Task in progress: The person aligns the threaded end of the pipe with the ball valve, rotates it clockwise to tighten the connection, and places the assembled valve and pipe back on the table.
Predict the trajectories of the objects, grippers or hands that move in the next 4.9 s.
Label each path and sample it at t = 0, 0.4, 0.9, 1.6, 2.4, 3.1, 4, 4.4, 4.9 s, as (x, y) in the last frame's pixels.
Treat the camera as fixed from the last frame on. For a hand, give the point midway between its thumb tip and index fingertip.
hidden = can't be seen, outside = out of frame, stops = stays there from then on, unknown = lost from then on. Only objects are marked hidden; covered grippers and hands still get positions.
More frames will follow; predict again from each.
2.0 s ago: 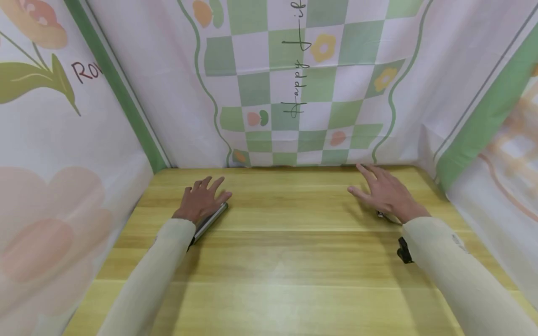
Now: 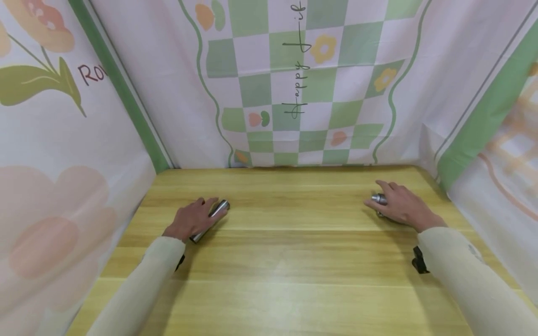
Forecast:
steel threaded pipe: (211, 221) (211, 221) (212, 220) (211, 220) (215, 213) (221, 207) (233, 207) (238, 207) (245, 206)
metal ball valve: (384, 203) (384, 203) (383, 201) (381, 200) (382, 198) (374, 196) (363, 198) (359, 198) (354, 201)
left hand: (232, 205) (230, 213) (228, 219) (222, 225) (224, 215) (226, 208) (236, 206) (242, 205) (249, 204)
right hand: (383, 191) (386, 195) (388, 200) (386, 201) (384, 199) (380, 195) (371, 197) (368, 198) (363, 200)

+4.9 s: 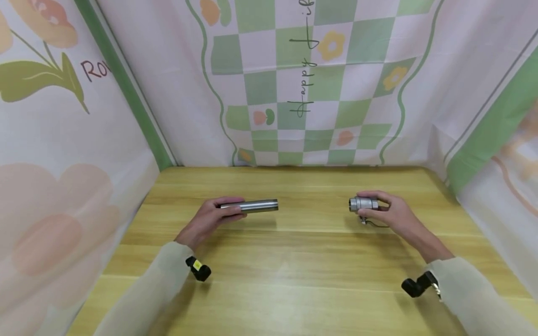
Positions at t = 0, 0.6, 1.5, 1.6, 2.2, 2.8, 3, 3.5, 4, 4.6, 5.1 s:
steel threaded pipe: (249, 206) (258, 208) (270, 213) (271, 213) (276, 217) (280, 217) (282, 218) (284, 220) stops
metal ball valve: (363, 205) (357, 208) (347, 213) (345, 214) (337, 218) (333, 221) stops
left hand: (252, 204) (261, 205) (272, 209) (273, 210) (279, 212) (283, 214) (284, 214) (286, 216) (286, 217) (291, 220) (290, 220)
right hand: (370, 202) (364, 204) (354, 211) (353, 211) (345, 216) (339, 219) stops

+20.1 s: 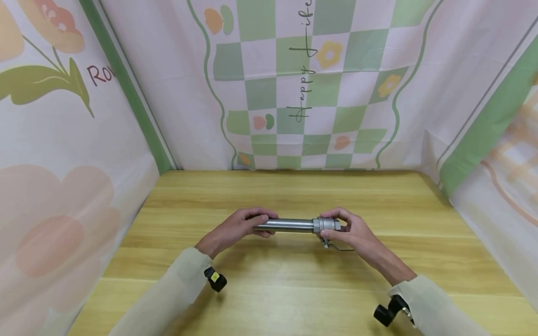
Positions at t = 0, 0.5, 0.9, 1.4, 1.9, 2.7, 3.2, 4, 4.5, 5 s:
left hand: (284, 218) (284, 220) (285, 222) (286, 225) (286, 224) (285, 219) (285, 221) (286, 229) (288, 225) (287, 220)

